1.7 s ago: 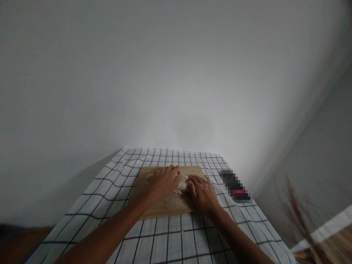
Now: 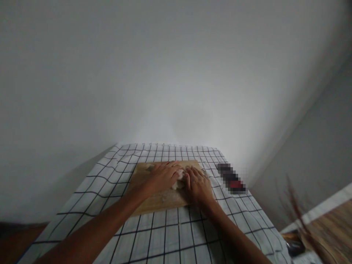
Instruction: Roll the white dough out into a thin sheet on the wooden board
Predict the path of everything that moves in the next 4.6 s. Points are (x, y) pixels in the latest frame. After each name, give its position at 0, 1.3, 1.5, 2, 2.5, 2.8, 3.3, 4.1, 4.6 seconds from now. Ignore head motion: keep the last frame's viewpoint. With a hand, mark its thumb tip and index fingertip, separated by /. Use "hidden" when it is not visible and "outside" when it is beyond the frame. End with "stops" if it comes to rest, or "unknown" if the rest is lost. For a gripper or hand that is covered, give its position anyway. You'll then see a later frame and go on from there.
wooden rolling pin: (178, 184) (170, 173) (169, 176) (173, 184) (168, 178) (165, 175) (169, 179) (176, 189) (174, 181)
left hand: (179, 173)/(182, 168) (165, 167)/(165, 168) (165, 169)/(166, 167) (167, 179)/(168, 172) (159, 181)/(163, 175) (155, 171)/(155, 168) (164, 183)/(164, 177) (171, 198)/(173, 181) (172, 177)/(172, 170)
right hand: (188, 175)/(185, 170) (176, 161)/(173, 163) (179, 163)/(176, 163) (186, 179)/(184, 174) (178, 163)/(177, 163) (171, 159)/(170, 160) (179, 163)/(175, 161) (189, 177)/(185, 174) (182, 165)/(182, 167)

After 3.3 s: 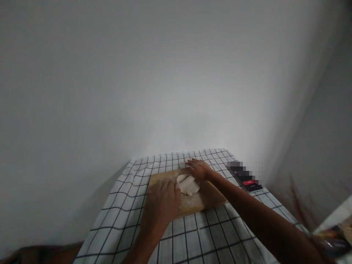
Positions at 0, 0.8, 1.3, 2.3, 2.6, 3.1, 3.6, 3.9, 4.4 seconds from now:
wooden rolling pin: (182, 186) (190, 195) (188, 187) (182, 173) (182, 171) (182, 171) (183, 173) (184, 174) (185, 184)
left hand: (178, 190)/(177, 185) (187, 204)/(186, 187) (184, 184)/(184, 176) (178, 159)/(173, 167) (179, 158)/(175, 165) (180, 160)/(176, 165) (175, 164)/(175, 166) (175, 167)/(175, 163) (177, 182)/(178, 172)
right hand: (190, 169)/(186, 167) (200, 182)/(196, 179) (193, 171)/(193, 173) (184, 158)/(191, 165) (185, 159)/(190, 163) unknown

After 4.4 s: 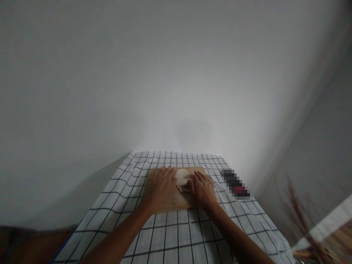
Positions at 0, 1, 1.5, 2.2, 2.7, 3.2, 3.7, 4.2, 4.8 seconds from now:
wooden rolling pin: (182, 182) (181, 200) (200, 174) (196, 153) (198, 157) (192, 161) (192, 162) (196, 160) (203, 163)
white dough: (184, 179) (184, 179) (184, 179) (182, 173) (180, 176) (180, 175) (181, 175) (179, 170) (181, 184)
left hand: (175, 178)/(176, 170) (167, 209)/(174, 196) (155, 183)/(159, 175) (185, 175)/(186, 172) (180, 170)/(182, 170) (180, 169)/(183, 169) (181, 170)/(183, 169) (182, 173)/(184, 167) (177, 187)/(183, 180)
right hand: (192, 181)/(191, 176) (196, 204)/(192, 199) (217, 190)/(215, 188) (198, 165)/(197, 167) (193, 169)/(192, 169) (189, 176)/(189, 178) (190, 176)/(191, 179) (193, 171)/(191, 172) (202, 164)/(198, 171)

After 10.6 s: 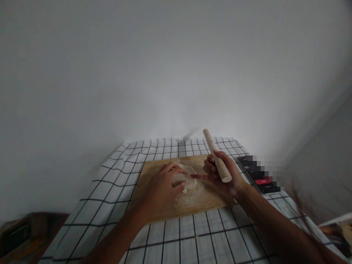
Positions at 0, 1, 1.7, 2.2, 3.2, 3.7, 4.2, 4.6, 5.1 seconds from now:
wooden rolling pin: (216, 155) (211, 144) (184, 175) (186, 178) (185, 178) (185, 176) (186, 167) (186, 175) (185, 186)
left hand: (185, 183)/(187, 175) (181, 184)/(192, 178) (171, 167)/(178, 159) (177, 169)/(181, 171) (174, 171)/(177, 160) (176, 168)/(179, 162) (174, 157)/(176, 155) (176, 169)/(178, 159) (178, 187)/(177, 169)
right hand: (215, 152)/(215, 162) (208, 156)/(209, 159) (195, 182)/(193, 171) (196, 166)/(194, 166) (198, 169)/(193, 168) (193, 164)/(193, 158) (191, 151)/(193, 152) (197, 165)/(195, 166) (200, 184)/(196, 171)

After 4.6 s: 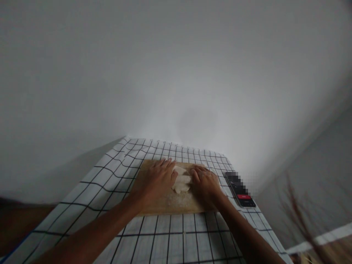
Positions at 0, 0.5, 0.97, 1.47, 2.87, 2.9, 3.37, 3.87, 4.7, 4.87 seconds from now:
wooden rolling pin: (181, 179) (180, 188) (181, 171) (182, 178) (179, 167) (179, 167) (181, 174) (179, 192) (179, 176) (179, 179)
left hand: (175, 171)/(176, 163) (174, 187)/(176, 172) (176, 161)/(173, 156) (176, 172)/(176, 162) (174, 153)/(171, 155) unknown
right hand: (193, 171)/(190, 172) (194, 188)/(191, 176) (190, 158)/(190, 155) (194, 170)/(190, 166) unknown

